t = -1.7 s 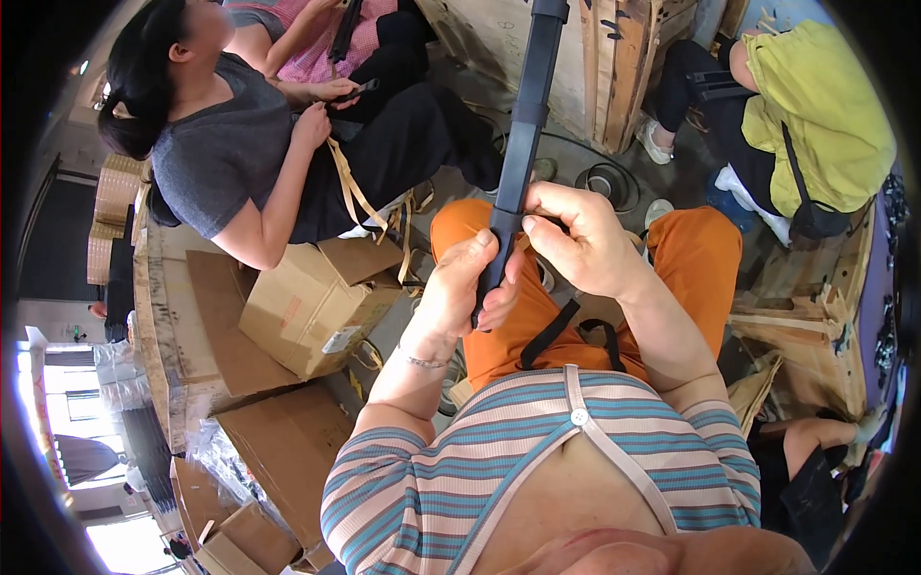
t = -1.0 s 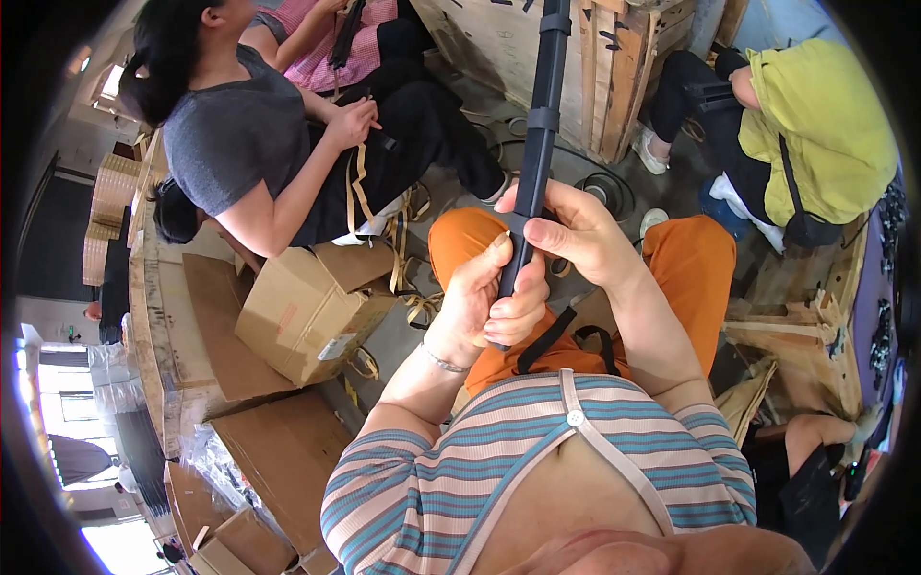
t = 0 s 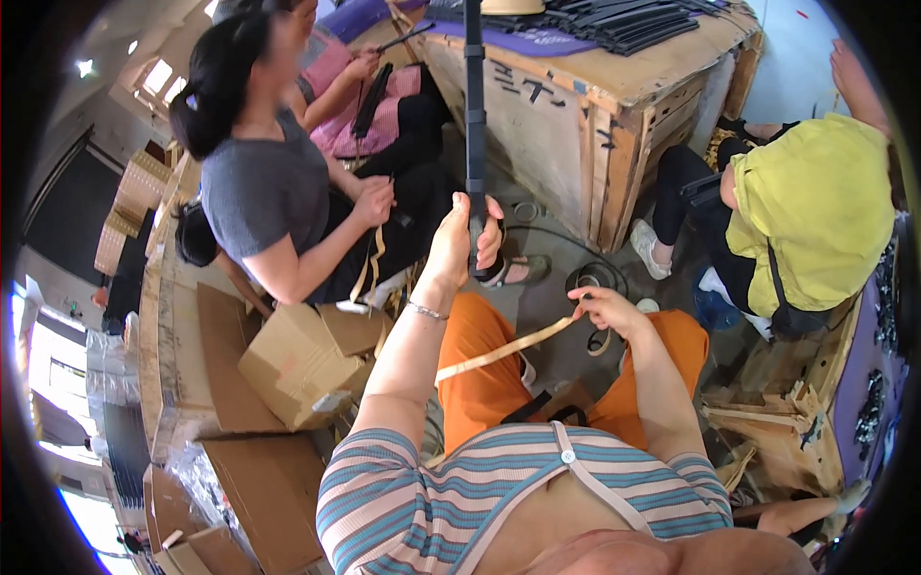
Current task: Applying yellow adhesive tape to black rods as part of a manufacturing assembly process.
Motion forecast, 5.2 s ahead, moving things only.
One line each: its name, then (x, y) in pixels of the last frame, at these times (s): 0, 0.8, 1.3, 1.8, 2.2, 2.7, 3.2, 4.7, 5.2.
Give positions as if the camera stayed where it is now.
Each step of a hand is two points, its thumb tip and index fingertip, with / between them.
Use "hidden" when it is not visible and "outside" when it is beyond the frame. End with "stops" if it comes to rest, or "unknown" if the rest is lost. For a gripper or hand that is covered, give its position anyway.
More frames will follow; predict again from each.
black rod with tape bands: (475, 129) (552, 18) (489, 28) (493, 26) outside (560, 4) (556, 30) stops
black rod: hidden hidden hidden hidden hidden hidden (602, 20) (447, 299) (476, 333)
yellow-backed tape strip: (521, 344) (521, 349) (523, 346) (526, 344) (522, 346) (524, 341) (519, 343) (490, 360) (499, 346)
left hand: (452, 190)/(495, 216) (566, 57)/(558, 61) (524, 53)/(516, 57) (525, 46)/(512, 51) (541, 42)/(527, 38) (597, 28)/(578, 22) (558, 24)/(567, 40) (462, 309)/(475, 304) (497, 328)/(504, 331)
right hand: (584, 303)/(570, 295) (562, 301)/(553, 299) (563, 303)/(554, 300) (559, 302)/(550, 299) (557, 306)/(549, 302) (551, 306)/(545, 302) (549, 303)/(542, 303) (550, 315)/(542, 312) (529, 348)/(529, 348)

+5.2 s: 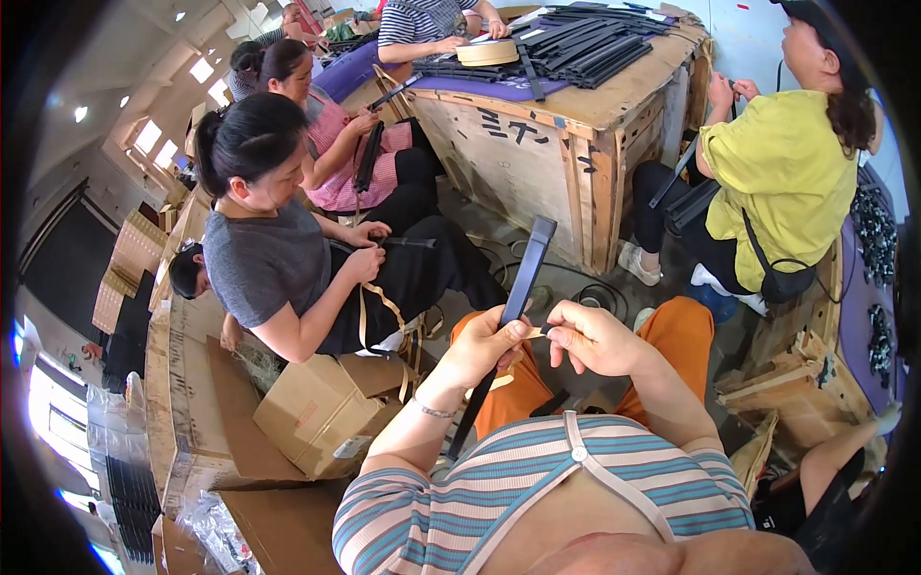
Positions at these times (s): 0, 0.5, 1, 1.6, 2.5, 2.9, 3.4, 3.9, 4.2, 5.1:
black rod: (505, 328) (512, 327) (512, 330) (510, 340) (511, 337) (529, 338) (524, 331) (506, 321) (532, 323) (559, 367)
yellow-backed tape strip: (527, 336) (534, 342) (532, 343) (530, 343) (522, 363) (553, 351) (541, 331) (540, 358) (550, 329) (561, 392)
left hand: (523, 319)/(528, 325) (528, 319)/(532, 308) (529, 320)/(530, 329) (526, 333)/(532, 336) (529, 328)/(530, 339) (538, 333)/(544, 342) (527, 350)/(522, 341) (516, 333)/(505, 324) (535, 338)/(525, 327) (564, 373)/(565, 365)
right hand: (553, 332)/(552, 334) (553, 345)/(554, 353) (554, 334)/(552, 340) (543, 312)/(550, 316) (528, 316)/(541, 324) (540, 316)/(556, 328) (542, 307)/(549, 317) (548, 292)/(559, 305) (564, 306)/(576, 317) (580, 344)/(581, 352)

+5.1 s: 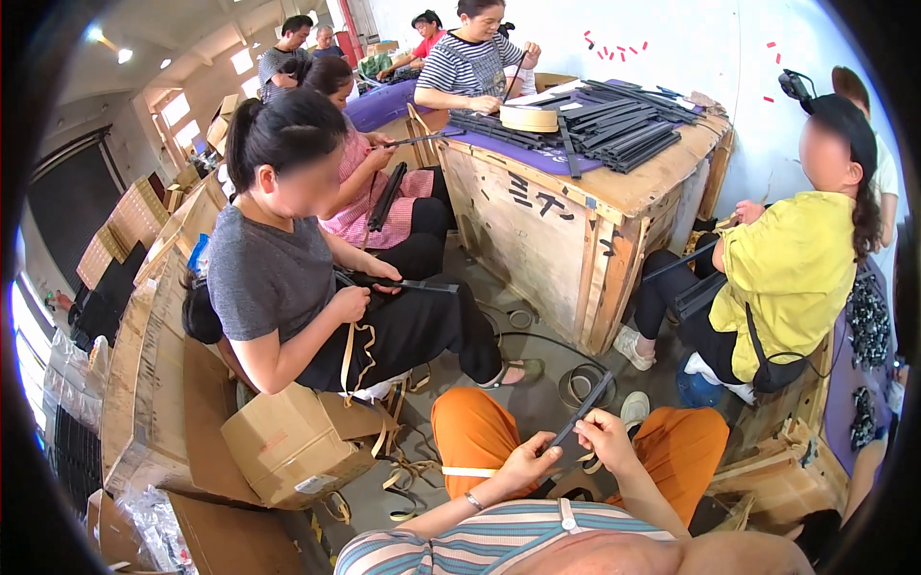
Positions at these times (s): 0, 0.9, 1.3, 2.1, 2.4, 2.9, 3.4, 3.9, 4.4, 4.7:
black rod: (554, 443) (555, 449) (555, 454) (517, 419) (525, 424) (519, 426) (519, 420) (499, 420) (512, 427) (513, 425)
yellow-backed tape strip: (554, 467) (570, 462) (581, 479) (556, 458) (557, 455) (556, 443) (551, 444) (547, 448) (541, 447) (536, 434)
left hand: (559, 449)/(559, 442) (561, 453)/(556, 439) (562, 459)/(557, 445) (520, 431)/(510, 420) (525, 432)/(527, 434) (506, 427)/(521, 444) (505, 418)/(523, 439) (479, 420)/(503, 457) (490, 426)/(508, 477) (489, 427)/(506, 479)
right hand: (580, 424)/(580, 431) (591, 430)/(597, 438) (588, 429)/(588, 441) (561, 406)/(564, 416) (563, 405)/(566, 414) (565, 407)/(568, 417) (559, 411)/(565, 419) (575, 415)/(582, 422) (566, 411)/(569, 418) (558, 412)/(557, 402)

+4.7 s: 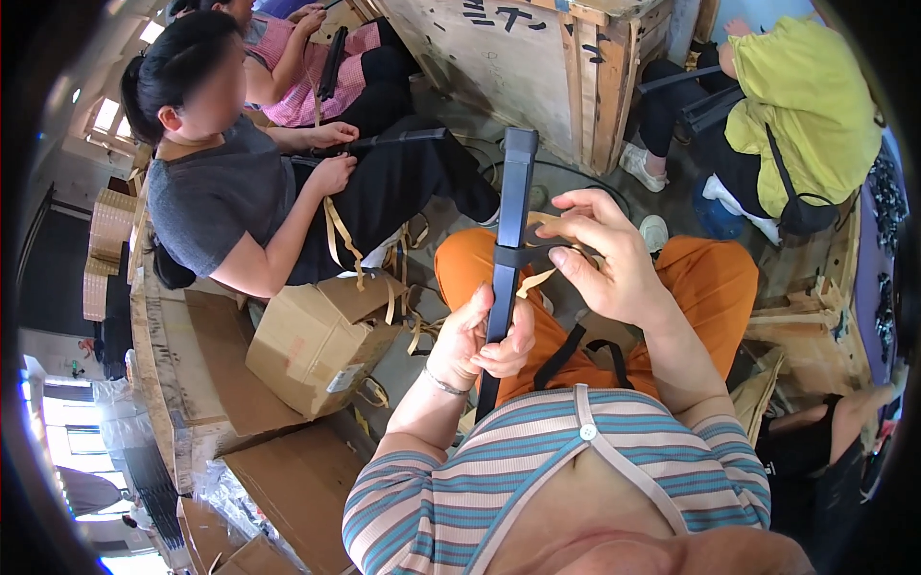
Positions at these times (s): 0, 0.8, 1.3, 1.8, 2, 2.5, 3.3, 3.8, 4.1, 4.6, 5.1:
black rod: (505, 273) (507, 262) (517, 256) (540, 264) (561, 257) (509, 217) (487, 218) (525, 237) (533, 241) stops
yellow-backed tape strip: (537, 280) (539, 280) (553, 270) (521, 244) (515, 265) (554, 235) (537, 238) (561, 279) (574, 305) (568, 292) (562, 292)
left hand: (476, 280)/(510, 345) (481, 263)/(519, 295) (487, 249)/(514, 301) (518, 261)/(538, 304) (522, 328)/(535, 344) (546, 226)/(530, 219) (537, 234)/(509, 226) (540, 264)/(545, 272) (530, 273)/(550, 288) stops
right hand: (560, 249)/(557, 235) (531, 234)/(527, 244) (548, 198)/(522, 209) (557, 220)/(535, 212) (604, 199)/(577, 186) (585, 272)/(550, 269) (574, 253)/(558, 277) (586, 240)/(573, 259) (559, 253)/(560, 260) (554, 248)/(562, 260) (549, 247)/(557, 260)

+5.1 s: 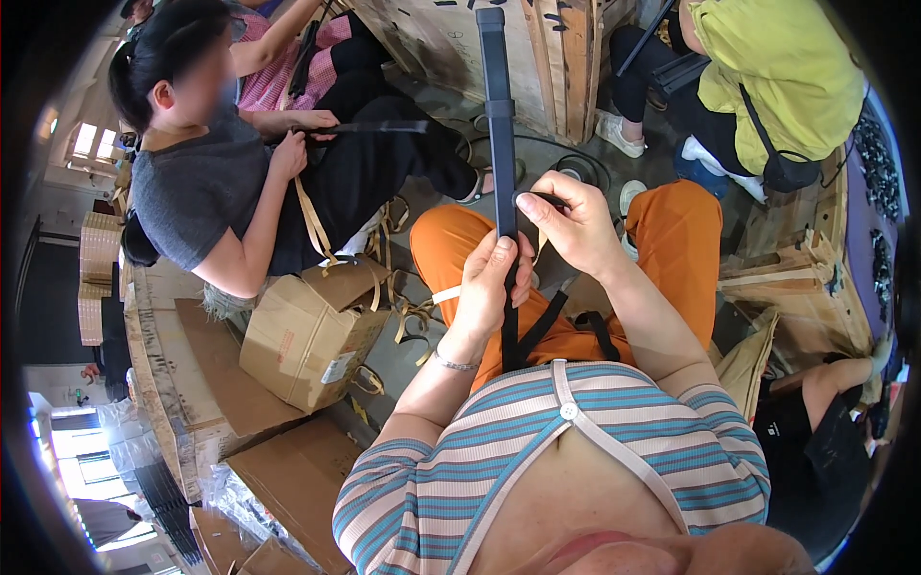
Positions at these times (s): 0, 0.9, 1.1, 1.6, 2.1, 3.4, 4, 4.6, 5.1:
black rod: (505, 198) (539, 174) (548, 167) (539, 174) (500, 176) (536, 177) (537, 178) (534, 184) (532, 188)
yellow-backed tape strip: (541, 244) (481, 259) (476, 266) (474, 259) (464, 247) (493, 220) (498, 223) (495, 225) (488, 232)
left hand: (505, 234)/(527, 249) (535, 217)/(553, 236) (542, 227)/(555, 238) (546, 228)/(545, 234) (503, 215)/(515, 234) (536, 219)/(545, 240) (536, 221)/(546, 243) (534, 212)/(543, 238) (533, 223)/(541, 249)
right hand: (523, 199)/(532, 213) (542, 179)/(546, 191) (553, 183)/(557, 197) (544, 181)/(554, 189) (704, 27)/outside unknown

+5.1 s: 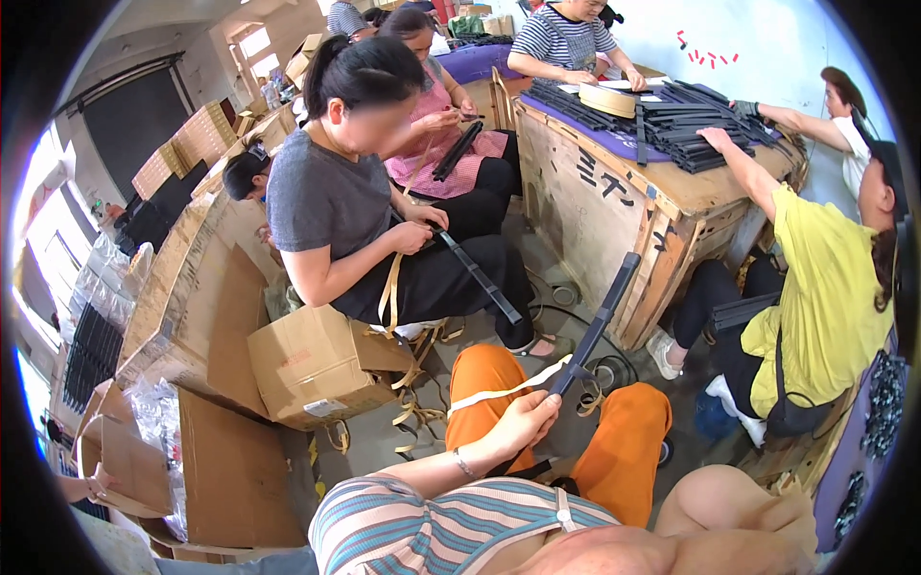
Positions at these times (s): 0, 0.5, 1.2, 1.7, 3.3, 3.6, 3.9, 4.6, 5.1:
black rod: (570, 371) (556, 320) (575, 340) (575, 348) (585, 323) (581, 325) (575, 327) (576, 327) (564, 321)
yellow-backed tape strip: (521, 385) (536, 330) (606, 404) (564, 344) (596, 393) (577, 366) (575, 372) (574, 375) (586, 351)
left hand: (556, 396)/(551, 418) (543, 356)/(541, 375) (553, 371)/(547, 382) (561, 381)/(551, 371) (553, 355)/(559, 363) (550, 357)/(556, 366) (545, 358)/(549, 369) (546, 362)/(545, 369) (541, 352)/(545, 359)

